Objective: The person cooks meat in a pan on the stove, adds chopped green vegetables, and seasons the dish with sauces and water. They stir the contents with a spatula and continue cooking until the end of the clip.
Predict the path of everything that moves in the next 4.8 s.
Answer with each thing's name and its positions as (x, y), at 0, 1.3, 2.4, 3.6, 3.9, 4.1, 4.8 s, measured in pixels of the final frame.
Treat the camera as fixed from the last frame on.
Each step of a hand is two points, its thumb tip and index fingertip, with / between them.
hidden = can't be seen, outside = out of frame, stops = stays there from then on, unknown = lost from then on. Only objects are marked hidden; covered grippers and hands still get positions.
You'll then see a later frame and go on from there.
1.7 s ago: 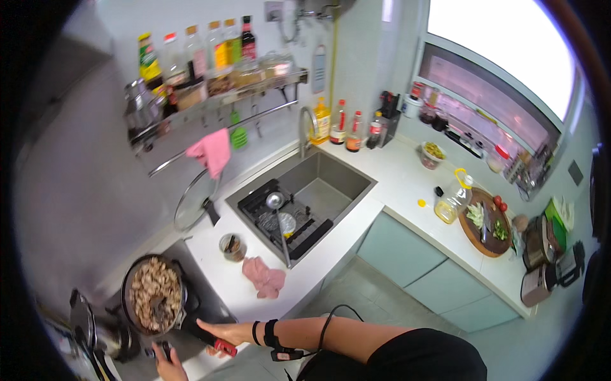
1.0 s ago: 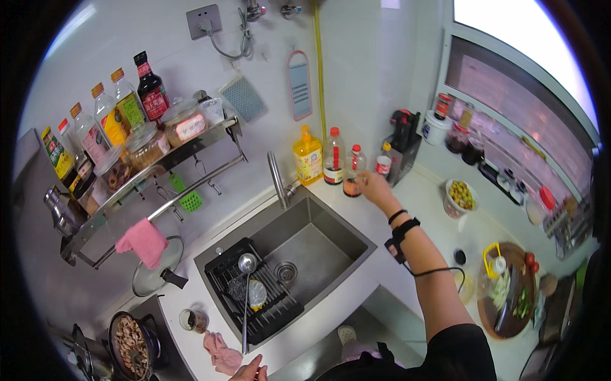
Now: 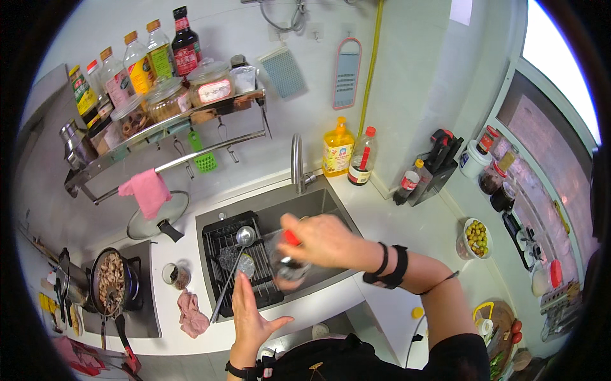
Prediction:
small sauce bottle with orange label: (289, 260) (389, 205) stops
large soy sauce bottle with red handle: (362, 158) (362, 158) (311, 219) (107, 350) (90, 334) (92, 324) (93, 291)
left hand: (289, 318)/(243, 276) (277, 320)/(263, 295) (298, 287)/(274, 257) (92, 335)/(81, 324) (83, 317)/(77, 312) (90, 308)/(86, 303) (90, 274)/(86, 276)
right hand: (285, 245)/(296, 229) (393, 187)/(403, 183) (314, 178)/(323, 172) (135, 314)/(142, 322) (213, 318)/(217, 326) (266, 306)/(265, 313) (305, 319)/(303, 325)

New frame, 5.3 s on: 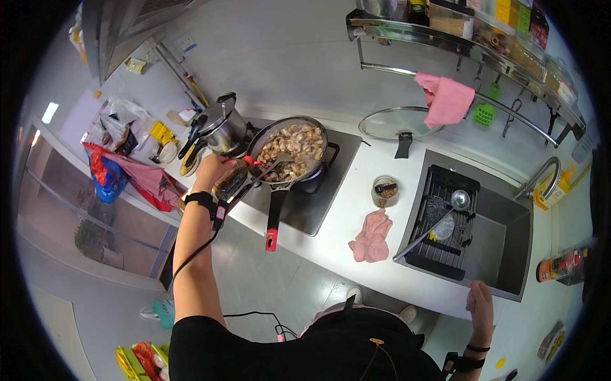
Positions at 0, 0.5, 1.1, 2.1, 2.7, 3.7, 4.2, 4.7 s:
large soy sauce bottle with red handle: (225, 184) (250, 154) (237, 157) (555, 253) (562, 242) (551, 242) stops
metal spatula with wooden handle: (264, 174) (264, 174) (264, 174) (264, 174) (264, 174) (264, 174) (249, 167) (276, 184)
left hand: (235, 164)/(227, 163) (262, 137)/(251, 138) (243, 138)/(234, 138) (535, 248)/(532, 249) (553, 238)/(551, 242) (245, 211)/(240, 188) (227, 182)/(232, 170) (259, 212)/(259, 195)
right hand: (476, 284)/(470, 287) (470, 302)/(464, 307) (471, 303)/(465, 306) (516, 271)/(547, 246) (506, 312)/(520, 309) (299, 273)/(294, 266) (282, 217)/(268, 224) (276, 210)/(267, 217)

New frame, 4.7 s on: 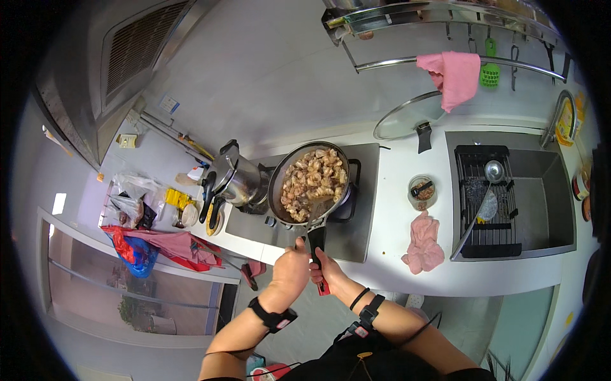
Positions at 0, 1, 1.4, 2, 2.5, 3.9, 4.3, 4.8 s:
metal spatula with wooden handle: (309, 225) (290, 193) (285, 202) (278, 216) (273, 198) (281, 198) (264, 190) (265, 181)
left hand: (301, 257)/(296, 240) (278, 195)/(279, 189) (254, 230)/(260, 218) (261, 249)/(261, 230) (259, 217)/(255, 210) (263, 209)/(263, 202) (242, 205)/(247, 195) (246, 202)/(243, 197)
right hand: (317, 248)/(310, 258) (330, 245)/(317, 255) (332, 243)/(319, 255) stops

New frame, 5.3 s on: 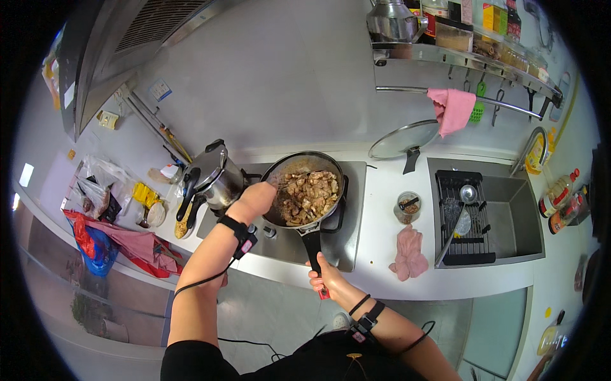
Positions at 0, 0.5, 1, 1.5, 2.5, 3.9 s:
metal spatula with wooden handle: (282, 191) (268, 222) (306, 203) (271, 228) (287, 187) (274, 220)
left hand: (266, 196)/(270, 191) (232, 251)/(241, 230) (293, 227)/(289, 222) (242, 234)/(239, 234) (277, 213)/(275, 211) (261, 243)/(259, 235)

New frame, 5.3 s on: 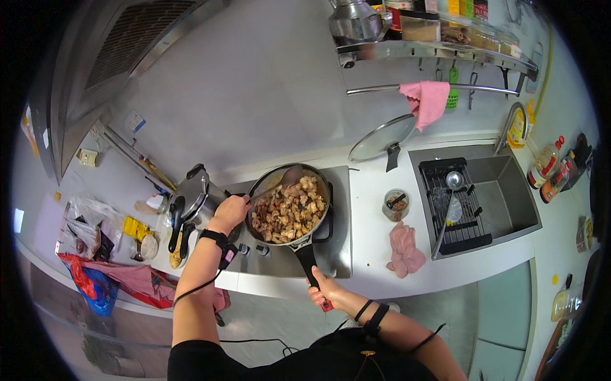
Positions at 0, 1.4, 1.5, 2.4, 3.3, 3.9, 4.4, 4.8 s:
metal spatula with wooden handle: (270, 189) (279, 200) (288, 214) (248, 236) (244, 208) (264, 230) hidden hidden
left hand: (250, 207)/(249, 201) (285, 225)/(283, 221) (279, 230)/(278, 223) (220, 248)/(223, 240) (227, 243)/(228, 227) (264, 258)/(258, 243) (378, 343)/(382, 332) (529, 365)/(530, 359)
right hand: (313, 266)/(307, 283) (315, 263)/(310, 281) (315, 263)/(309, 281) (318, 260)/(311, 278) (326, 257)/(321, 275) (325, 245)/(323, 267) (442, 278)/(427, 279) unknown

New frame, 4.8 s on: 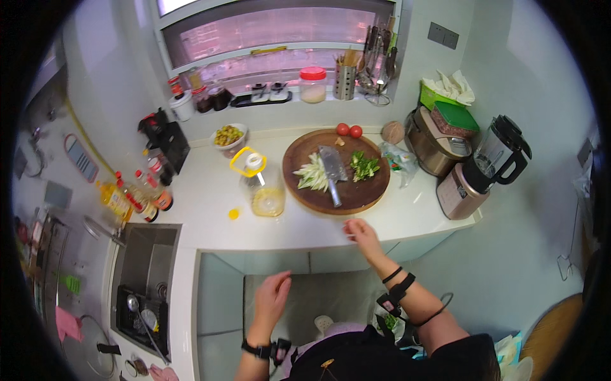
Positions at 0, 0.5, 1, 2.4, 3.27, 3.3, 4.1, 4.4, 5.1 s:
steel cleaver: (332, 169) (331, 167) (335, 168) (246, 297) hidden hidden outside outside (223, 299)
chopped green peppers: (364, 166) (364, 166) (362, 168) (243, 273) outside stops
left hand: (288, 282)/(285, 276) (339, 199)/(322, 191) (332, 203)/(323, 192) (287, 330)/(265, 324) unknown
right hand: (348, 224)/(342, 225) (391, 193)/(387, 193) (370, 169)/(378, 164) (246, 282)/(241, 262) unknown

